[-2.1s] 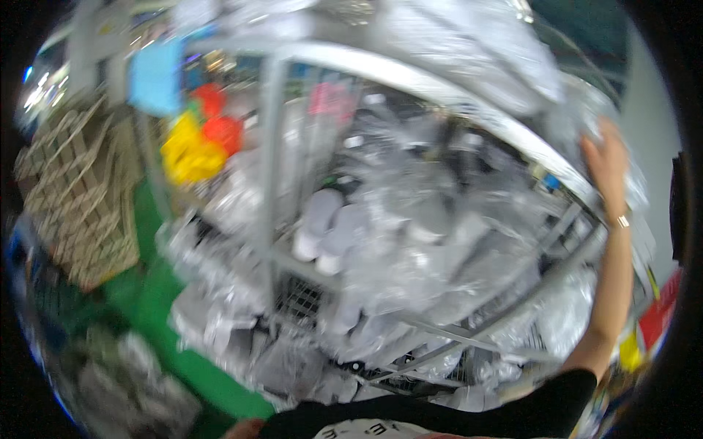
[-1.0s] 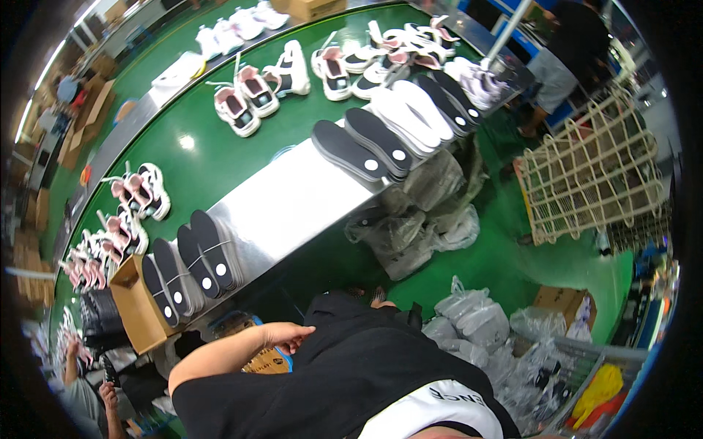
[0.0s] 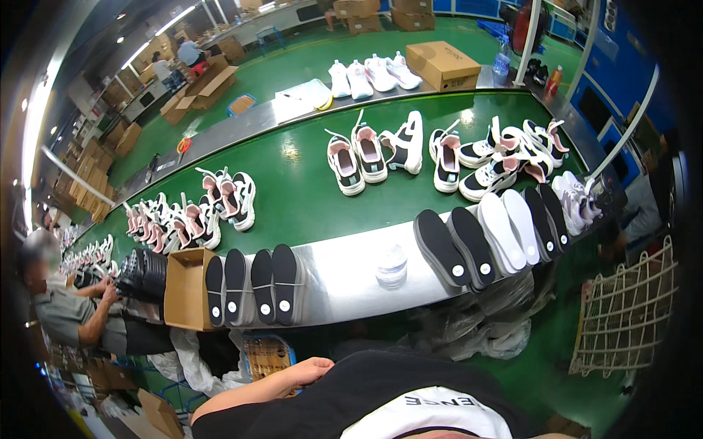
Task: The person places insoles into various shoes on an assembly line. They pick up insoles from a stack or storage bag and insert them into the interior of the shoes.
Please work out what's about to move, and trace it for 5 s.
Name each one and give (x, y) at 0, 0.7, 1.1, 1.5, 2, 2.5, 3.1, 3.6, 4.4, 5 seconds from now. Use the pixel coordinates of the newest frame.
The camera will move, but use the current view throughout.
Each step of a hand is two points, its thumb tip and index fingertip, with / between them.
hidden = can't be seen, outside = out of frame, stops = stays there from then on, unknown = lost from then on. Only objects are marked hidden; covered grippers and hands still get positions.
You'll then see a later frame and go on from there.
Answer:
black and white sneaker with pink lining: (345, 165) (345, 165) (345, 165) (345, 165) (345, 165) (330, 164) (355, 177) (368, 184) (361, 189) (365, 189)
black and white sneaker with pink lining: (369, 151) (369, 151) (369, 151) (369, 151) (369, 151) (356, 159) (386, 170) stops
black and white sneaker with pink lining: (406, 143) (406, 143) (408, 143) (410, 148) (418, 151) (413, 156) stops
black and white sneaker with pink lining: (483, 150) (483, 150) (483, 150) (477, 149) (467, 140) stops
black and white sneaker with pink lining: (491, 178) (491, 178) (485, 184) (483, 177) (493, 137) stops
black and white sneaker with pink lining: (547, 138) (547, 138) (547, 138) (547, 138) (547, 138) (535, 132) stops
black insole with white sticker: (442, 246) (442, 246) (442, 246) (442, 246) (442, 246) (442, 246) (442, 246) (440, 237) (372, 190) (382, 195)
left hand: (335, 373)/(336, 376) (327, 260)/(329, 255) (393, 172)/(387, 161) (406, 170)/(398, 149) (433, 180)/(433, 161) (352, 200)/(341, 180) (401, 200)/(393, 193) (367, 180)/(352, 169) (366, 178)/(361, 183) (372, 189)/(371, 182)
right hand: (452, 376)/(453, 374) (478, 255)/(478, 253) (511, 173)/(509, 165) (503, 168)/(501, 163) (510, 147)/(513, 147) (529, 132)/(534, 126) (478, 207)/(477, 203) (440, 263)/(454, 246) (389, 208)/(389, 206) (395, 211)/(399, 197)

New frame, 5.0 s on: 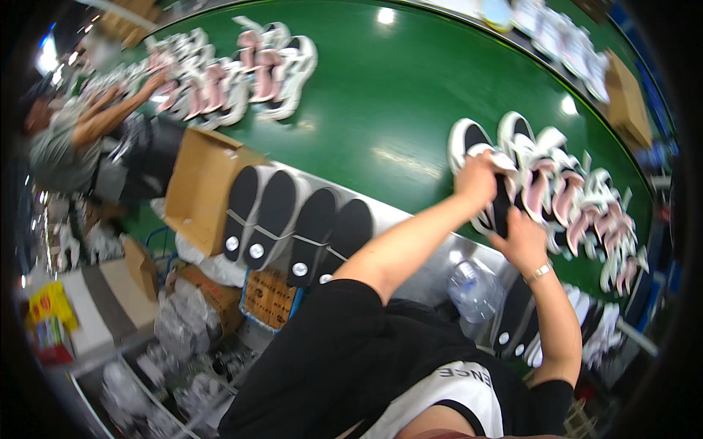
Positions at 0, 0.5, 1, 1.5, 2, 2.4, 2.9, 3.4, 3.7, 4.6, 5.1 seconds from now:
black and white sneaker with pink lining: (480, 170) (473, 175) (475, 167) (484, 178) (486, 189) (468, 170) (446, 156) stops
black and white sneaker with pink lining: (527, 165) (527, 165) (527, 165) (527, 165) (527, 165) (527, 165) (522, 176) (507, 197) stops
black insole with white sticker: (499, 205) (494, 186) (485, 181) (488, 200) (489, 210) (473, 180) (454, 168) stops
black insole with white sticker: (546, 314) (546, 314) (546, 314) (546, 314) (546, 314) (546, 314) (557, 311) (562, 301) (519, 213) (507, 202) (511, 205)
left hand: (485, 173)/(489, 161) (482, 181)/(484, 164) (473, 178)/(476, 159) (480, 184)/(481, 166) (479, 155)/(481, 172) (450, 130)/(450, 133) (525, 159)/(518, 130) (510, 173)/(502, 166) (514, 186)/(506, 176) (507, 183)/(497, 176) (505, 182)/(497, 176)
right hand: (496, 232)/(511, 221) (484, 198)/(484, 196) (473, 197)/(470, 191) (484, 244)/(482, 235) (493, 176)/(490, 166) (505, 256)/(505, 253) (539, 322)/(550, 317) (554, 305)/(549, 309) (511, 228)/(511, 228) (496, 218)/(496, 216) (503, 222)/(502, 221)

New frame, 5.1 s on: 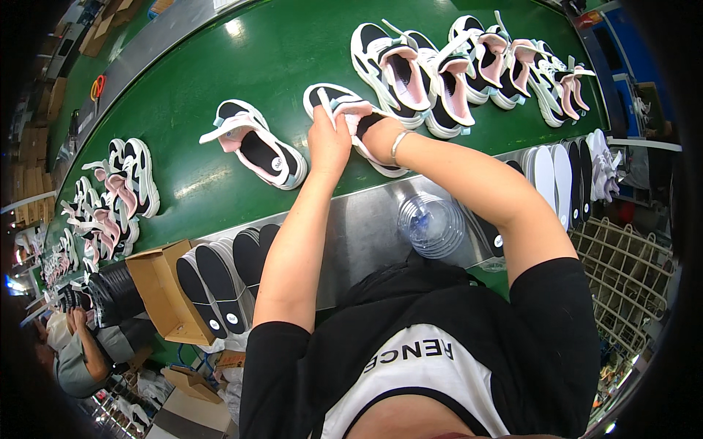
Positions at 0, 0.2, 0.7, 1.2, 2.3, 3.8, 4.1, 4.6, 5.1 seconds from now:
black and white sneaker with pink lining: (351, 125) (354, 127) (357, 127) (358, 124) (298, 106) stops
black and white sneaker with pink lining: (391, 75) (391, 75) (391, 75) (391, 75) (391, 99) (389, 112) (394, 111) (398, 113) (409, 112)
black insole with white sticker: (369, 126) (373, 136) (372, 134) (373, 130) (309, 106) stops
black insole with white sticker: (490, 234) (490, 234) (490, 234) (490, 234) (456, 133) (397, 113) (402, 114) (407, 115) (422, 142)
left hand: (340, 114)/(328, 115) (340, 115)/(328, 117) (341, 114)/(330, 114) (343, 113)/(332, 111) (389, 81)/(377, 76) (383, 119)/(373, 103) (382, 117)/(375, 100) (381, 94)/(385, 101) (369, 84)/(377, 93)
right hand: (374, 148)/(376, 147) (398, 174)/(396, 167) (383, 156)/(386, 156) (383, 149)/(382, 148) (475, 167)/(481, 164) (381, 127)/(377, 114) (403, 142)/(400, 136) (409, 137)/(409, 131) (410, 129)/(408, 126)

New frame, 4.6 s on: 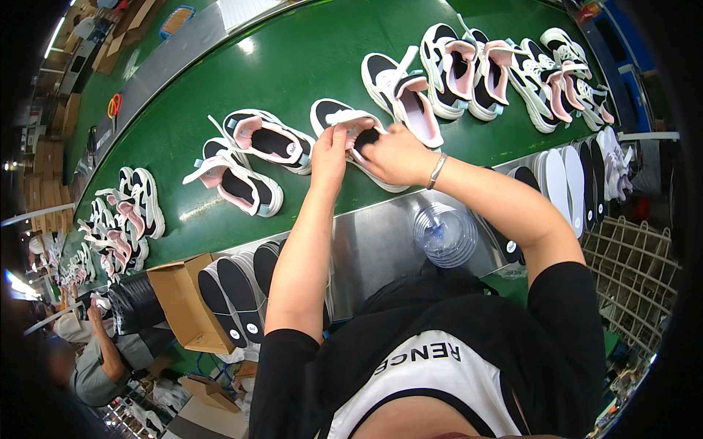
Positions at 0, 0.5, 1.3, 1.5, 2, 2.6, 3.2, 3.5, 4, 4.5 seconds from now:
black and white sneaker with pink lining: (357, 140) (363, 140) (333, 125) stops
black and white sneaker with pink lining: (403, 101) (403, 101) (420, 121) (419, 130) (407, 127) (405, 127) (406, 129) stops
black insole with white sticker: (368, 142) (384, 168) (333, 135) stops
black insole with white sticker: (525, 179) (525, 179) (536, 195) (537, 173) (427, 134) (419, 131) (415, 132) (424, 140) (422, 142) (411, 146)
left hand: (343, 122)/(352, 127) (334, 113)/(346, 119) (412, 96)/(396, 88) (409, 108)/(398, 104) (403, 112)/(394, 115) (401, 114)/(393, 116) (401, 114)/(392, 118) (398, 116)/(390, 119) (392, 121)/(385, 121) (383, 121)/(371, 113)
right hand: (374, 162)/(376, 156) (367, 157)/(367, 153) (530, 224)/(543, 212) (531, 204)/(538, 200) (438, 158)/(439, 149) (422, 149)/(420, 149) (415, 149)/(415, 147) (444, 181)/(442, 177) (441, 175)/(435, 168) (457, 122)/(458, 107)

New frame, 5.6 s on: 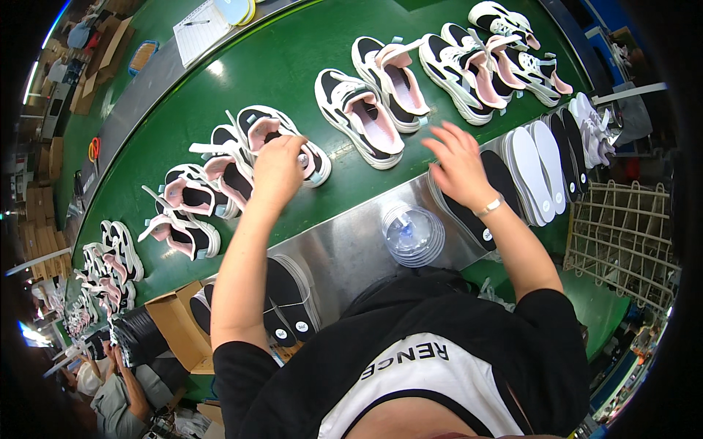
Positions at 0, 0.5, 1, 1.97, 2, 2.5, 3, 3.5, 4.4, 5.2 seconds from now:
black and white sneaker with pink lining: (359, 119) (361, 126) (353, 129) (355, 133) (355, 132) (357, 132) (357, 134) (361, 135) (327, 120) (327, 120)
black and white sneaker with pink lining: (391, 83) (391, 83) (391, 83) (391, 83) (391, 83) (391, 83) (391, 83) (391, 83) (391, 83) (399, 113)
black insole with white sticker: (467, 217) (465, 187) (367, 127) (370, 130) (369, 129) (371, 131) (371, 133) (386, 155) (338, 122) (338, 122)
black insole with white sticker: (500, 181) (500, 181) (500, 181) (500, 181) (500, 181) (500, 181) (500, 181) (500, 181) (519, 169) (417, 120)
left hand: (300, 154)/(305, 140) (347, 97)/(341, 96) (351, 110)/(347, 108) (357, 140)/(347, 119) (357, 140)/(346, 119) (356, 139)/(347, 119) (354, 121)/(352, 119) (334, 112)/(346, 119) (428, 124)/(414, 104) (396, 99)/(385, 99)
right hand: (437, 166)/(431, 147) (469, 218)/(480, 203) (381, 145)/(380, 141) (376, 155)/(377, 155) (377, 156)/(377, 156) (383, 162)/(381, 159) (388, 159)/(388, 152) (371, 142)/(371, 139) (522, 198)/(534, 186) (437, 141)/(438, 131)

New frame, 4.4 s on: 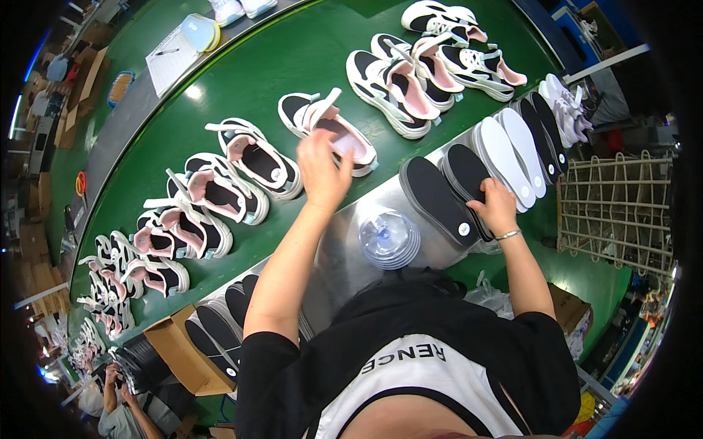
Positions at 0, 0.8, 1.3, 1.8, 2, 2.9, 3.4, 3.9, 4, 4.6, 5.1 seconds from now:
black and white sneaker with pink lining: (328, 132) (321, 144) (318, 144) (319, 144) (319, 144) (330, 149) (295, 125) stops
black and white sneaker with pink lining: (390, 94) (390, 94) (390, 94) (390, 94) (390, 94) (390, 94) (363, 106) (362, 124) (359, 125) stops
black and white sneaker with pink lining: (417, 71) (417, 71) (417, 71) (417, 71) (417, 71) (417, 71) (391, 74) (388, 85) stops
black insole with white sticker: (468, 173) (338, 145) (332, 143) (335, 143) (334, 142) (343, 151) (300, 135) stops
black insole with white sticker: (439, 200) (439, 200) (439, 200) (439, 200) (439, 200) (439, 200) (439, 200) (454, 169) (453, 168) (387, 114) (389, 115)
left hand: (348, 152)/(329, 136) (314, 131)/(306, 132) (315, 133)/(304, 131) (314, 135)/(302, 131) (314, 134)/(301, 131) (309, 134)/(303, 130) (352, 119)/(331, 101) (337, 95)/(335, 100) (346, 101)/(331, 102) (365, 107)/(351, 101) (361, 113)/(345, 105)
right hand: (473, 205)/(485, 190) (363, 165)/(364, 154) (351, 162)/(350, 159) (346, 162)/(344, 158) (344, 159)/(342, 156) (366, 137)/(366, 133) (395, 107)/(400, 102) (458, 198)/(467, 180) (457, 202)/(467, 183) (403, 131)/(404, 130) (409, 139)/(410, 133)

